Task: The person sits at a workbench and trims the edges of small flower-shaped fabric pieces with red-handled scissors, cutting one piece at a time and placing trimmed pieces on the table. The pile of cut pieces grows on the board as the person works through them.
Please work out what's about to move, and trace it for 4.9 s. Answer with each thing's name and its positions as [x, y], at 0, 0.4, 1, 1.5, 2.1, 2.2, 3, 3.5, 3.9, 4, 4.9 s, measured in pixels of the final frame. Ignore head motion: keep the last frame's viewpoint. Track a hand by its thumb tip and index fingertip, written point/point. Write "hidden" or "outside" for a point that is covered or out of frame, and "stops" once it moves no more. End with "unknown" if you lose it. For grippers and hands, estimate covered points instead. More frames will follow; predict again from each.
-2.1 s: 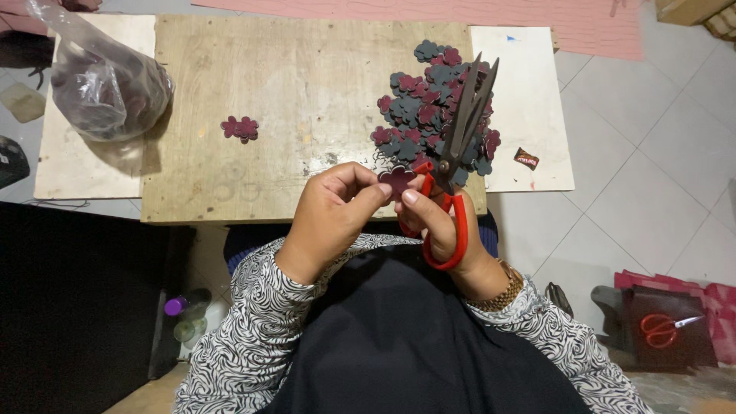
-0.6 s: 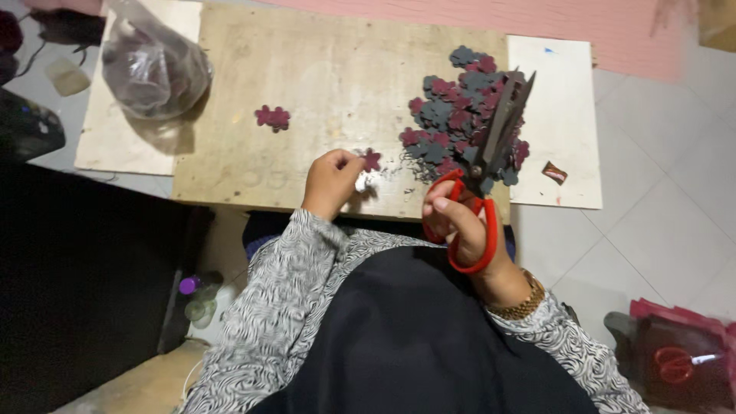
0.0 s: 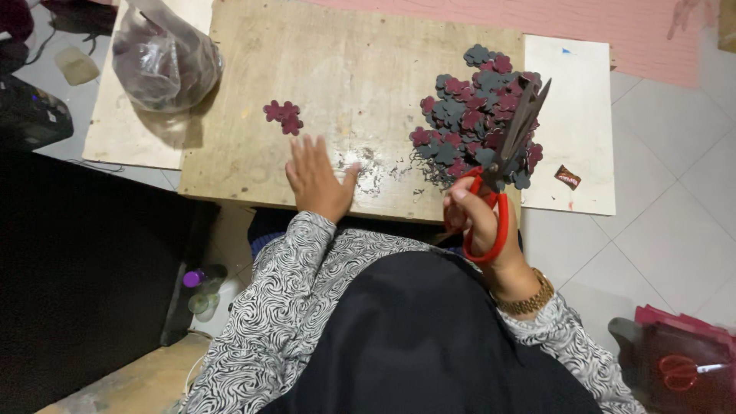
large red-handled scissors: [497, 173] [534, 179] [533, 176] [562, 66] [593, 107] [596, 109] [473, 167] [558, 119] [560, 124] [562, 124] [458, 172]
maroon fabric flower with white outline: hidden hidden [419, 136] [489, 61] [499, 104] [503, 107] [471, 96] [482, 127] [484, 133] [484, 134] [454, 102]
left hand: [359, 165]/[317, 134] [434, 174]/[403, 130] [414, 137]/[415, 131] [473, 58]/[479, 53] [479, 109]/[483, 103] [487, 116]/[487, 104] [454, 102]/[445, 52] [460, 133]/[454, 78] [461, 128]/[457, 96] [453, 127]/[455, 95] [446, 113]/[437, 110]
right hand: [462, 190]/[452, 199] [512, 178]/[505, 182] [508, 176]/[498, 183] [524, 76]/[497, 87] [507, 125]/[527, 108] [508, 131]/[526, 112] [451, 197]/[438, 168] [503, 128]/[495, 136] [506, 133]/[496, 144] [509, 131]/[497, 144] [431, 198]/[424, 165]

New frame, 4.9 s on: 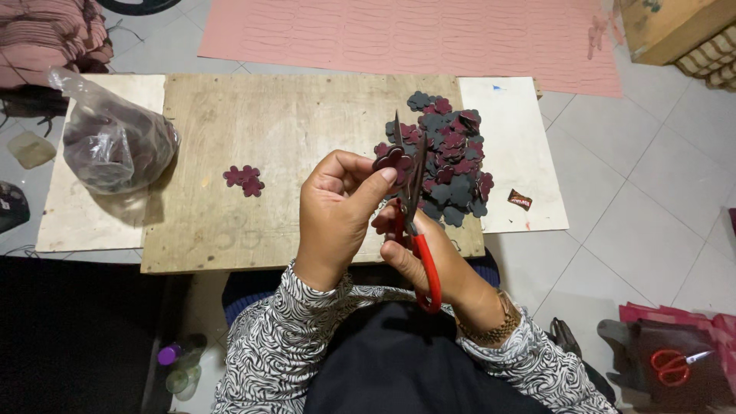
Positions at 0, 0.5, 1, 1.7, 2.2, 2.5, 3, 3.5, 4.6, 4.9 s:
maroon fabric flower with white outline: [391, 162] [392, 161] [391, 158] [387, 163] [385, 163] [384, 173] [387, 176] [392, 185] [402, 197] [402, 194]
left hand: [386, 172]/[378, 170] [388, 173]/[376, 173] [386, 171]/[376, 169] [381, 173]/[376, 167] [380, 173]/[376, 170] [377, 182]/[373, 179] [381, 185]/[376, 183] [389, 188]/[389, 183] [399, 196]/[398, 197] [400, 195]/[397, 197]
right hand: [387, 249]/[379, 217] [387, 234]/[375, 220] [401, 233]/[382, 227] [407, 234]/[396, 246] [408, 236]/[403, 252] [405, 246]/[394, 251] [408, 245]/[395, 249] [410, 256]/[395, 250] [420, 258]/[401, 252] [417, 252]/[399, 246]

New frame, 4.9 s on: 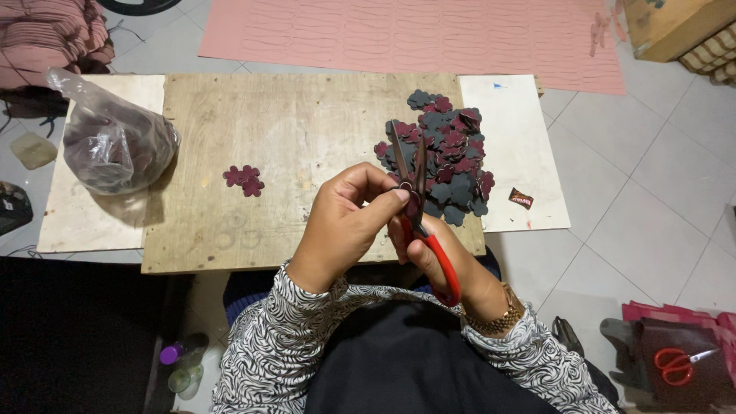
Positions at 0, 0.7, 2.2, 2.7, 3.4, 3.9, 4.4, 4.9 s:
large red-handled scissors: [417, 223] [416, 220] [423, 208] [401, 222] [405, 223] [412, 219] stops
maroon fabric flower with white outline: [404, 192] [402, 190] [382, 168] [379, 168] [385, 169] [394, 170] [392, 168] [387, 169]
left hand: [402, 193]/[399, 195] [399, 189]/[398, 192] [381, 176]/[383, 165] [371, 171]/[381, 161] [381, 173]/[364, 145] [392, 175]/[371, 152] [388, 175]/[367, 152] [384, 175]/[361, 152]
right hand: [419, 250]/[400, 244] [417, 241]/[405, 246] [419, 221]/[409, 233] [394, 252]/[382, 238] [396, 253]/[384, 240] [411, 244]/[393, 242] [416, 242]/[388, 236] [418, 246]/[405, 252]

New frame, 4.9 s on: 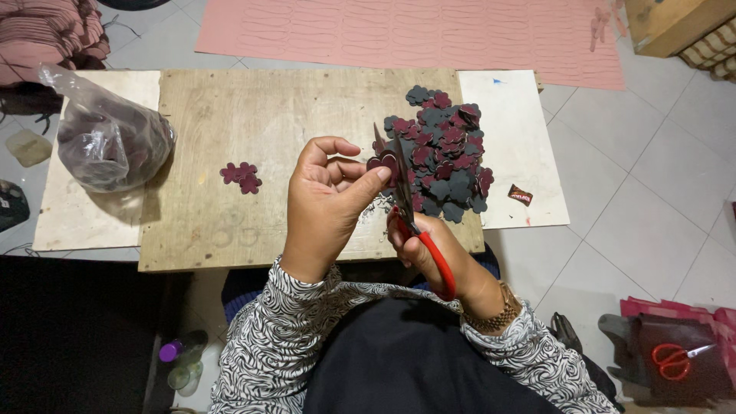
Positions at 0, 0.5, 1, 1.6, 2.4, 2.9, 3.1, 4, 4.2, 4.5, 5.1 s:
maroon fabric flower with white outline: [383, 167] [383, 169] [386, 182] [399, 195] [399, 190] [395, 191] [391, 191] [372, 173] [365, 165] [371, 171] [379, 169]
left hand: [380, 173]/[356, 150] [377, 170]/[361, 145] [385, 186]/[379, 165] [396, 197]/[391, 194] [398, 191]/[390, 194] [388, 189]/[386, 191] [386, 189]/[385, 187] [373, 182]/[374, 173] [361, 165]/[368, 162] [372, 174]/[377, 163] [375, 175]/[377, 161]
right hand: [414, 245]/[402, 251] [416, 245]/[401, 248] [414, 258]/[400, 251] [426, 258]/[396, 251] [418, 246]/[397, 245] [413, 245]/[400, 247] [412, 243]/[401, 247] [407, 227]/[403, 241] [405, 239]/[395, 239] [396, 250]/[383, 235] [391, 252]/[380, 239]

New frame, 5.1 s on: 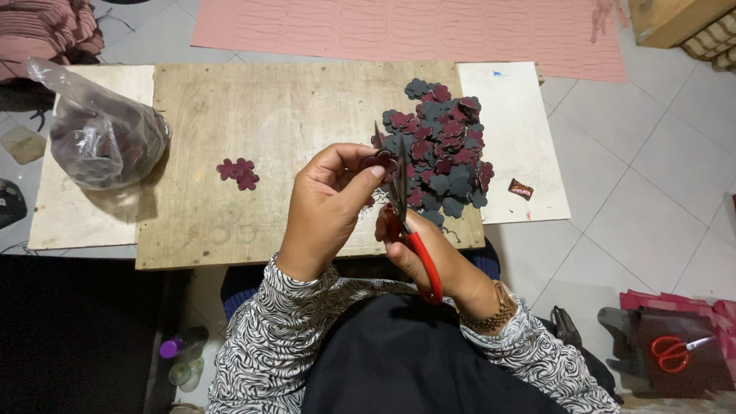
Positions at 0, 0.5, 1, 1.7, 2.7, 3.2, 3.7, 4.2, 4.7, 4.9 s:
maroon fabric flower with white outline: [379, 164] [394, 160] [399, 159] [385, 162] [392, 165] [394, 163] [387, 166] [380, 173] [380, 168] [381, 177]
left hand: [375, 171]/[377, 157] [390, 171]/[372, 152] [395, 170]/[372, 156] [382, 172]/[367, 136] [390, 177]/[363, 145] [392, 175]/[364, 149] [384, 179]/[359, 149] [377, 184]/[356, 150] [374, 178]/[354, 147] [376, 184]/[356, 150]
right hand: [392, 249]/[381, 235] [399, 247]/[379, 226] [402, 235]/[381, 223] [401, 245]/[381, 230] [401, 245]/[377, 229] [403, 240]/[386, 235] [407, 247]/[393, 242] [405, 247]/[402, 250] [413, 246]/[399, 249] [406, 254]/[390, 247]

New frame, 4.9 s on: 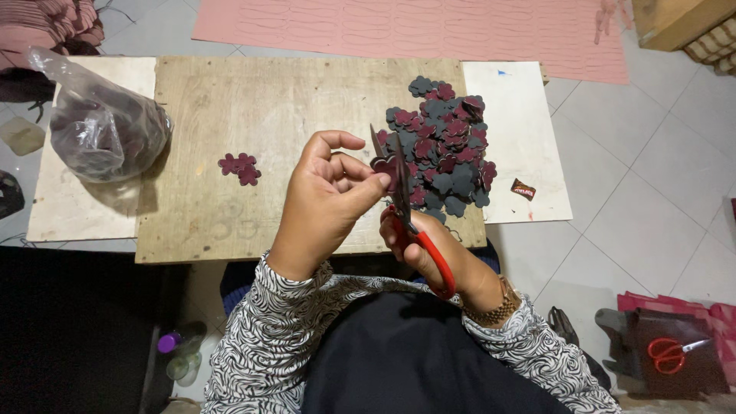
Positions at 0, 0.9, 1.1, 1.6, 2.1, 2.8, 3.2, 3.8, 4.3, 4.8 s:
large red-handled scissors: [406, 219] [414, 220] [415, 220] [416, 218] [414, 217] [411, 217] [412, 212] [411, 209] [410, 210] [415, 202]
maroon fabric flower with white outline: [386, 171] [400, 179] [401, 184] [402, 183] [397, 182] [393, 183] [396, 180] [393, 177] [385, 177] [379, 173]
left hand: [381, 179]/[361, 143] [397, 185]/[392, 176] [398, 188]/[392, 184] [402, 185]/[398, 184] [397, 185]/[395, 183] [395, 181]/[393, 184] [397, 180]/[394, 177] [392, 175]/[392, 174] [385, 174]/[385, 174] [381, 173]/[379, 170]
right hand: [412, 250]/[394, 243] [427, 256]/[394, 241] [430, 255]/[389, 236] [429, 249]/[390, 234] [423, 248]/[399, 240] [416, 247]/[399, 241] [416, 240]/[398, 240] [412, 233]/[397, 238] [410, 231]/[401, 243] [414, 219]/[406, 235]

